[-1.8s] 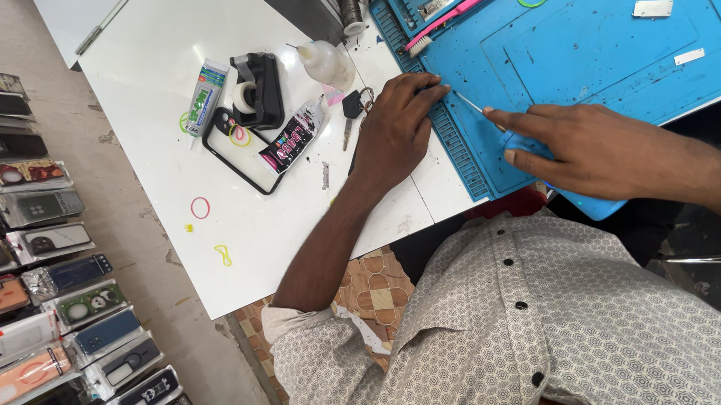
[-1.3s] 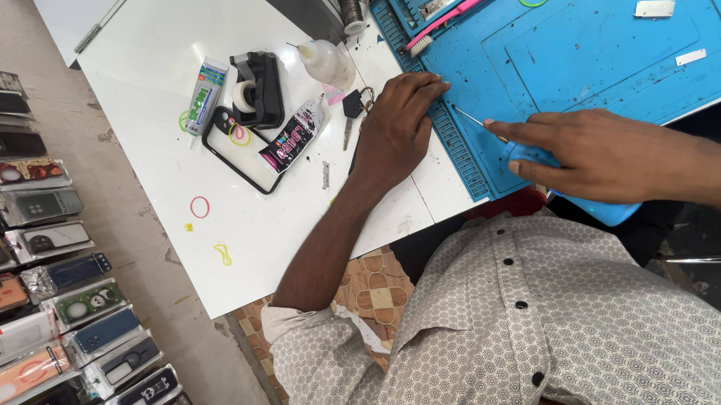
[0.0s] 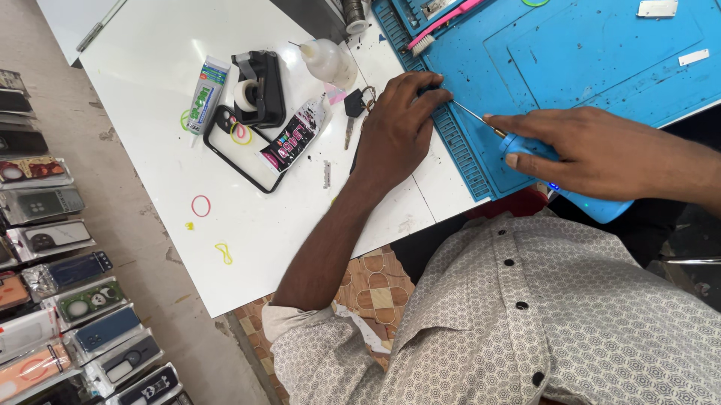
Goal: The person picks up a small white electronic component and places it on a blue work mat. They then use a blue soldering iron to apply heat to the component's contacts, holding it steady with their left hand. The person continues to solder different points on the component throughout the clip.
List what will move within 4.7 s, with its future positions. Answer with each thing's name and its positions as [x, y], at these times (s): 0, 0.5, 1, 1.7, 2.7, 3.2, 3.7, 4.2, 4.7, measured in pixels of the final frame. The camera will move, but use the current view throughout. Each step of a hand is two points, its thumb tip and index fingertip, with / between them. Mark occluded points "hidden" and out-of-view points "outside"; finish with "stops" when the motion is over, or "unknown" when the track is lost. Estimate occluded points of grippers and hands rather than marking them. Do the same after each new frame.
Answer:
left hand: [425, 116]/[445, 96] [427, 116]/[448, 98] [425, 116]/[447, 97] [425, 115]/[446, 97] [427, 115]/[448, 98] [436, 121]/[446, 102] stops

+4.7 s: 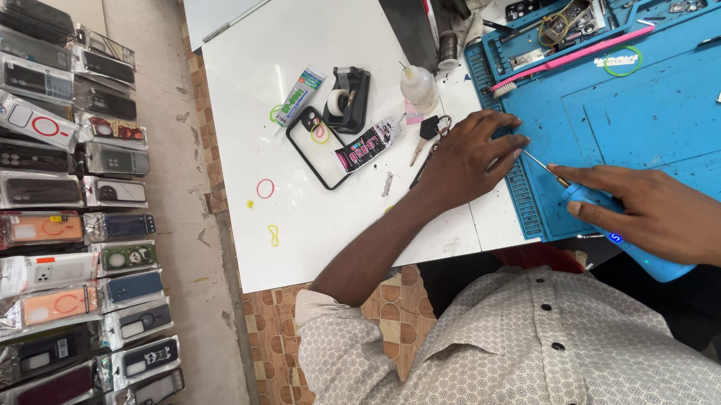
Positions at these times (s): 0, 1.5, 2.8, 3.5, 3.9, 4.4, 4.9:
blue cordless soldering iron: [598, 206] [601, 210] [604, 209] [609, 210] [650, 282] [651, 304] [645, 299]
left hand: [515, 158]/[521, 143] [497, 150]/[516, 126] [499, 151]/[516, 130] [502, 151]/[514, 129] [514, 159]/[518, 138] stops
right hand: [570, 207]/[559, 174] [582, 194]/[570, 161] [586, 194]/[572, 163] [585, 198]/[570, 169] [614, 275]/[588, 234] [623, 297]/[589, 253] [616, 295]/[581, 253]

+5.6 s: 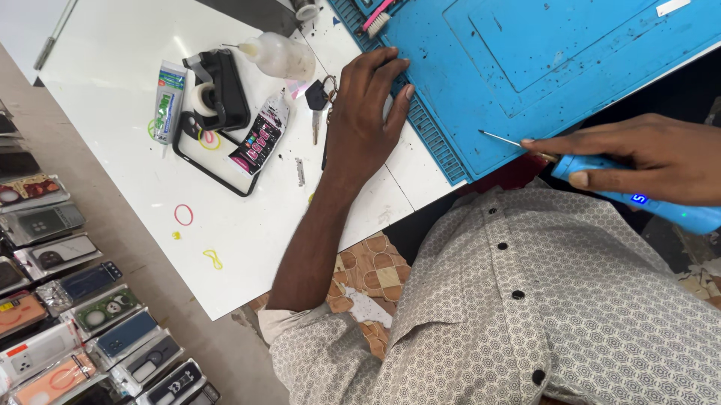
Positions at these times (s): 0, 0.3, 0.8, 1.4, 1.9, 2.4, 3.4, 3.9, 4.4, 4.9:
blue cordless soldering iron: [603, 178] [625, 177] [640, 184] [687, 148] [693, 128] [657, 159] [654, 150] [628, 174] [643, 162] [649, 164]
right hand: [568, 186]/[529, 149] [589, 186]/[550, 153] [606, 193]/[561, 161] [642, 169]/[609, 132] [664, 146]/[629, 100] [620, 161]/[602, 115] [621, 153]/[598, 111] [590, 179]/[566, 134] [593, 174]/[561, 128] [599, 175]/[568, 130]

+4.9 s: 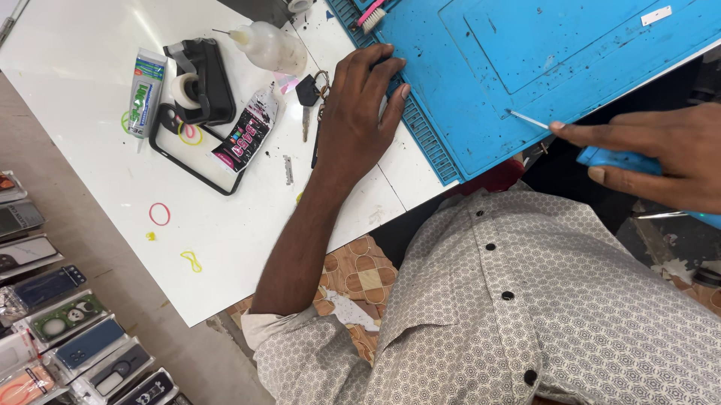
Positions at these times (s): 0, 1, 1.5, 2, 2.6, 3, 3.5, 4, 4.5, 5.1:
blue cordless soldering iron: [629, 165] [615, 148] [612, 144] [613, 142] [613, 138] [612, 138] [612, 142] [606, 133] [607, 127] [612, 118]
right hand: [582, 176]/[553, 131] [571, 159]/[543, 115] [566, 155]/[540, 109] [571, 152]/[550, 110] [577, 153]/[556, 110] [575, 153]/[554, 105] [576, 153]/[556, 108] [570, 146]/[545, 98] [569, 145]/[542, 96] [572, 132]/[546, 83]

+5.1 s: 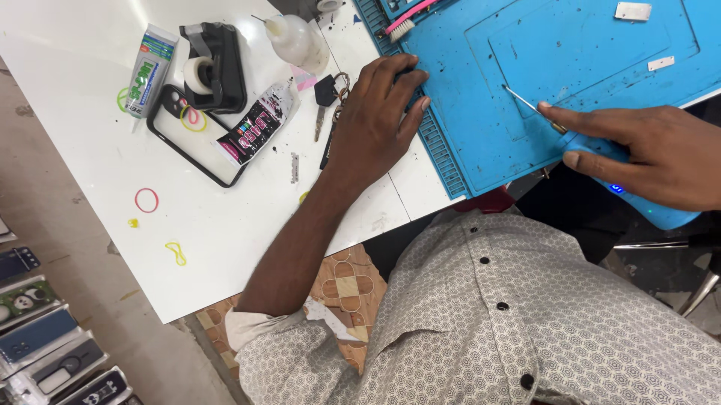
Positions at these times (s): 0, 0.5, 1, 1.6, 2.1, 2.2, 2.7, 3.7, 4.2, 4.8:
blue cordless soldering iron: [603, 156] [600, 143] [598, 130] [613, 141] [615, 131] [611, 129] [614, 129] [611, 119] [609, 116] [593, 135]
right hand: [568, 165]/[547, 117] [569, 146]/[546, 95] [562, 136]/[546, 88] [573, 144]/[561, 95] [581, 137]/[570, 90] [576, 136]/[566, 88] [583, 132]/[570, 85] [576, 125]/[567, 78] [574, 120]/[565, 72] [563, 140]/[548, 96]

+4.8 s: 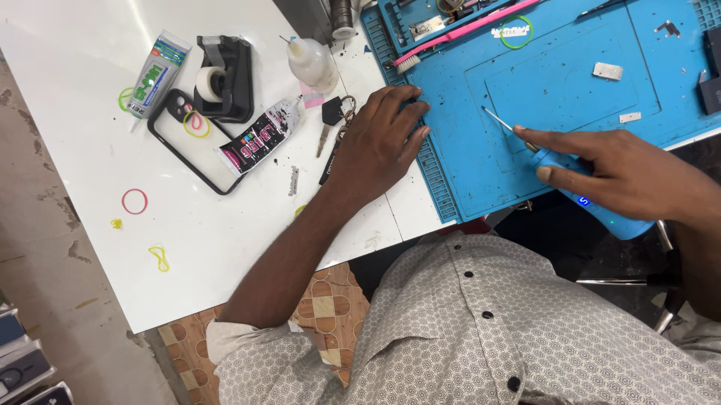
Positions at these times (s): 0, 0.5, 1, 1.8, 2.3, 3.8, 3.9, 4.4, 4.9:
blue cordless soldering iron: [568, 173] [602, 178] [607, 176] [611, 164] [611, 147] [595, 139] [594, 134] [593, 128] [589, 124]
right hand: [543, 175]/[529, 136] [572, 175]/[571, 131] [578, 176]/[577, 133] [587, 162]/[585, 115] [588, 147]/[594, 98] [575, 138]/[572, 95] [574, 136]/[571, 93] [573, 128]/[571, 86] [573, 124]/[569, 84]

